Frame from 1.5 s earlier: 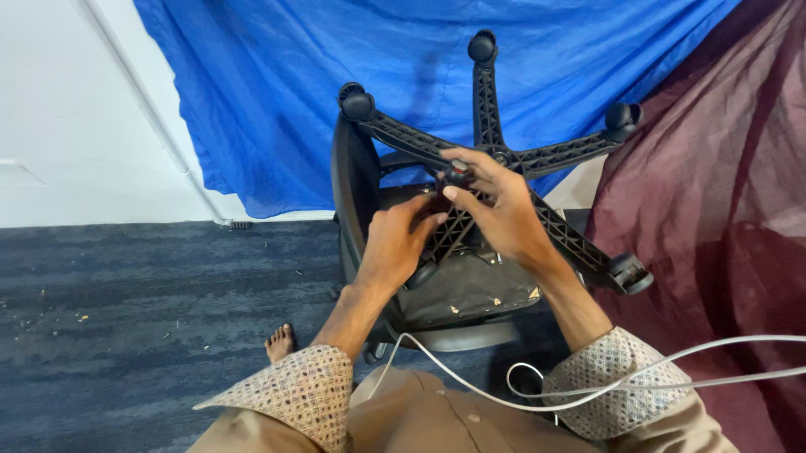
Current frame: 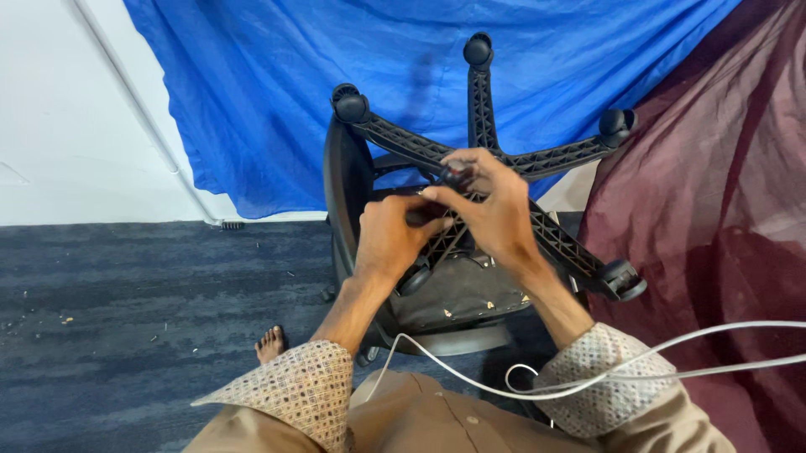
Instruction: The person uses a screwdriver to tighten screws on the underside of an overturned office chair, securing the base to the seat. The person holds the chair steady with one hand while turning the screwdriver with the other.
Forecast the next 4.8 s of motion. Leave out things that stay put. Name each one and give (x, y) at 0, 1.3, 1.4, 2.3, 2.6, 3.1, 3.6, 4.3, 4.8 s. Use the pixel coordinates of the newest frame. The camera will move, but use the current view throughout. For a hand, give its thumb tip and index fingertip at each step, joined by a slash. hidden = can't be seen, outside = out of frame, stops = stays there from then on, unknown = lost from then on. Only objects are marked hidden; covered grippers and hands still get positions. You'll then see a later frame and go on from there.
red and black screwdriver: (447, 189) (463, 199) (463, 200) (468, 197) (462, 195) (460, 193) (457, 198) (467, 192) (468, 193)
left hand: (451, 217)/(438, 205) (460, 230)/(449, 216) (460, 233)/(453, 225) (468, 233)/(450, 203) (459, 229)/(454, 214) (458, 232)/(444, 214) (460, 236)/(443, 215) (457, 227)/(453, 205) (463, 231)/(454, 208)
right hand: (430, 190)/(445, 162) (442, 197)/(472, 179) (445, 203)/(461, 170) (454, 201)/(470, 172) (441, 195)/(470, 175) (442, 197)/(473, 178) (447, 199)/(477, 177) (444, 187)/(466, 165) (448, 187)/(474, 170)

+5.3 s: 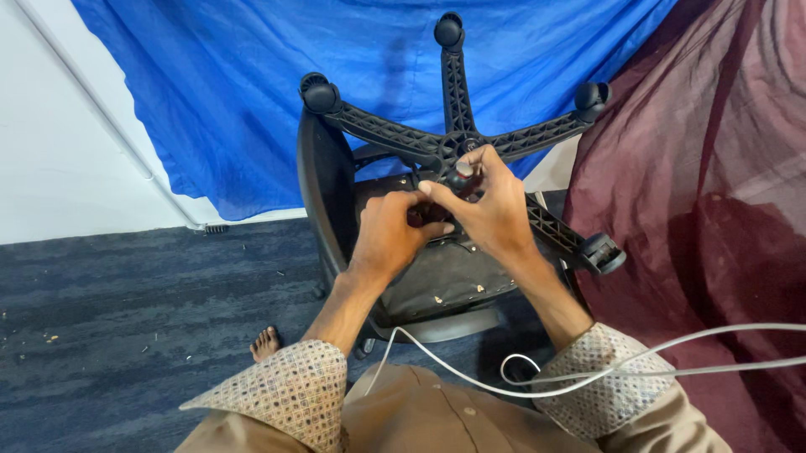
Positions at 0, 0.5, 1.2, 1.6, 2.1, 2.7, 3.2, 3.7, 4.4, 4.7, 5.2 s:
left hand: (448, 230)/(432, 208) (450, 239)/(429, 213) (446, 230)/(435, 212) (449, 235)/(430, 206) (456, 240)/(438, 197) (458, 236)/(435, 190) (451, 232)/(435, 184) (444, 230)/(439, 199) stops
right hand: (430, 185)/(461, 173) (439, 199)/(460, 187) (436, 198)/(450, 169) (430, 200)/(457, 173) (439, 201)/(444, 176) (440, 201)/(457, 170) (442, 204)/(447, 170) (448, 203)/(443, 163) (450, 190)/(447, 151) (450, 186)/(458, 158) (456, 197)/(451, 159)

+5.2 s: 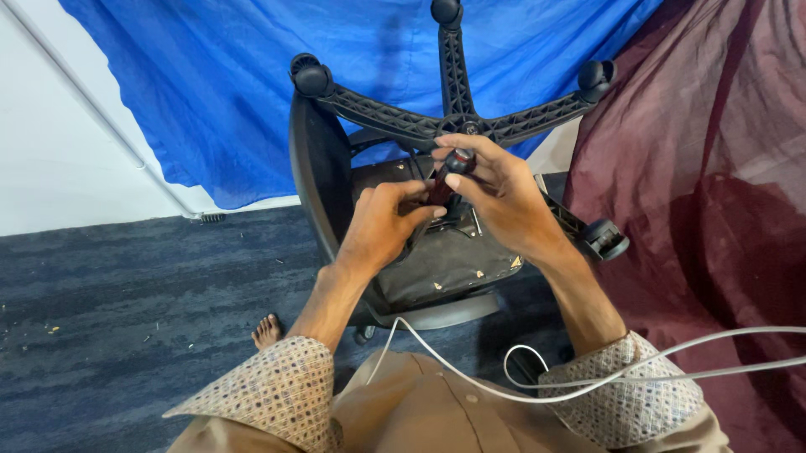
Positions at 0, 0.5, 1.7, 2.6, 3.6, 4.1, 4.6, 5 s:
left hand: (444, 211)/(436, 184) (444, 215)/(435, 191) (444, 218)/(439, 193) (443, 220)/(434, 200) (452, 221)/(428, 197) (454, 217)/(444, 187) (443, 209)/(432, 206) (407, 254)/(386, 226)
right hand: (455, 185)/(449, 146) (451, 187)/(454, 152) (452, 192)/(451, 156) (432, 185)/(461, 158) (430, 183)/(467, 165) (442, 186)/(449, 155) (440, 185)/(440, 151) (423, 161)/(473, 155)

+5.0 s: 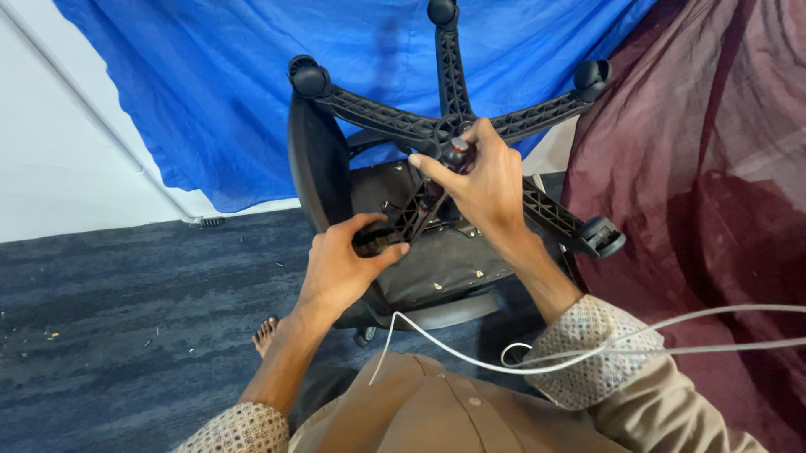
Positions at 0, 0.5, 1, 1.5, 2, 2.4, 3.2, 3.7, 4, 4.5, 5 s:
red and black screwdriver: (437, 184) (437, 184) (433, 183) (508, 190) (509, 234) (507, 226) (479, 171) (522, 140) (515, 148) (502, 152) (499, 153)
black caster wheel: (374, 239) (398, 243) (405, 246) (384, 235) (399, 243) (399, 243) (392, 262) (397, 263) (417, 244) (406, 256) (418, 257)
left hand: (401, 252)/(380, 224) (389, 214)/(361, 198) (433, 263)/(411, 211) (382, 225)/(354, 256) (360, 198)/(347, 248) (388, 181)/(388, 180) (377, 200)/(360, 235) (355, 187)/(357, 246) (382, 184)/(390, 199) (423, 194)/(413, 216) (394, 193)/(377, 256)
right hand: (416, 158)/(466, 152) (415, 160)/(444, 161) (410, 169)/(435, 149) (526, 126)/(524, 138) (482, 164)/(477, 178) (485, 154)/(479, 172) (490, 141)/(515, 104) (541, 103)/(567, 78) (530, 116)/(552, 90) (514, 119)/(530, 93) (510, 122)/(526, 93)

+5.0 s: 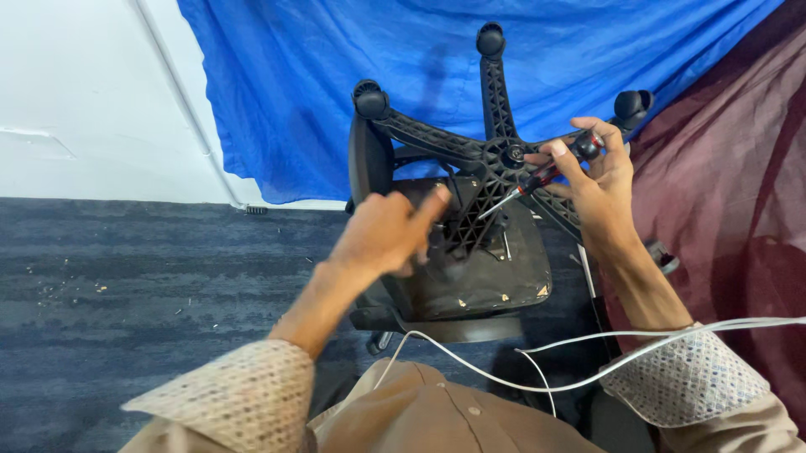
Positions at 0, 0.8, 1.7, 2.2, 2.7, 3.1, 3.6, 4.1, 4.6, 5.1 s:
red and black screwdriver: (542, 176) (546, 171) (501, 180) (454, 184) (480, 210) (483, 262) (493, 268) (492, 260) (496, 262) (485, 269)
black caster wheel: (451, 260) (443, 254) (441, 248) (438, 234) (447, 246) (441, 246) (439, 240) (438, 240) (434, 248) (438, 250)
left hand: (438, 199)/(412, 256) (452, 259)/(450, 226) (447, 266)/(437, 226) (459, 259)/(431, 222) (455, 272)/(451, 218) (448, 273)/(442, 218) (451, 267)/(442, 217) (452, 249)/(448, 232) (448, 262)/(441, 244) (448, 263)/(442, 249)
right hand: (556, 149)/(575, 124) (560, 137)/(576, 110) (505, 164)/(519, 137) (442, 197)/(454, 167) (453, 222)/(475, 200) (482, 278)/(479, 256) (483, 294)/(483, 249) (493, 267)/(499, 280) (492, 273)/(497, 269) (493, 289)/(488, 262)

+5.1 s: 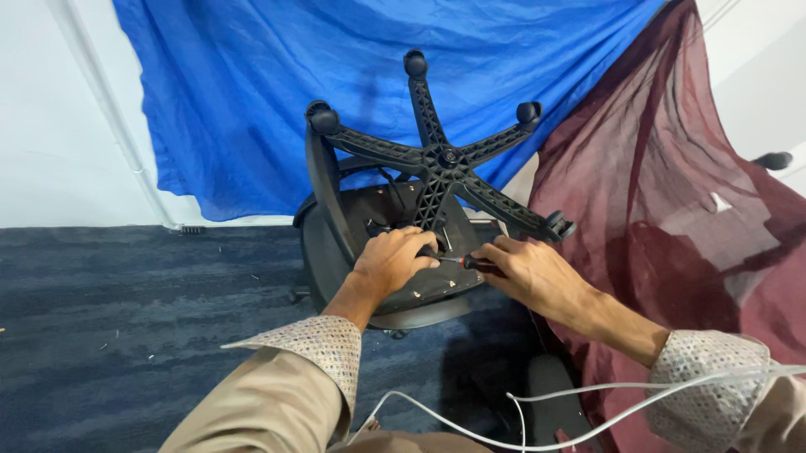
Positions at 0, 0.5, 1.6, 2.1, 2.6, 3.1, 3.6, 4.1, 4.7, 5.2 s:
left hand: (437, 263)/(429, 252) (438, 263)/(432, 249) (441, 259)/(434, 242) (438, 257)/(434, 236) (432, 258)/(429, 239) (432, 258)/(424, 239) (431, 257)/(422, 235) (427, 256)/(413, 230) stops
right hand: (484, 279)/(478, 257) (477, 277)/(475, 267) (482, 276)/(476, 257) (475, 279)/(473, 251) (477, 257)/(466, 273) (472, 275)/(461, 252) (478, 285)/(473, 249) (471, 254)/(459, 277) (473, 256)/(462, 275) (468, 270)/(467, 253)

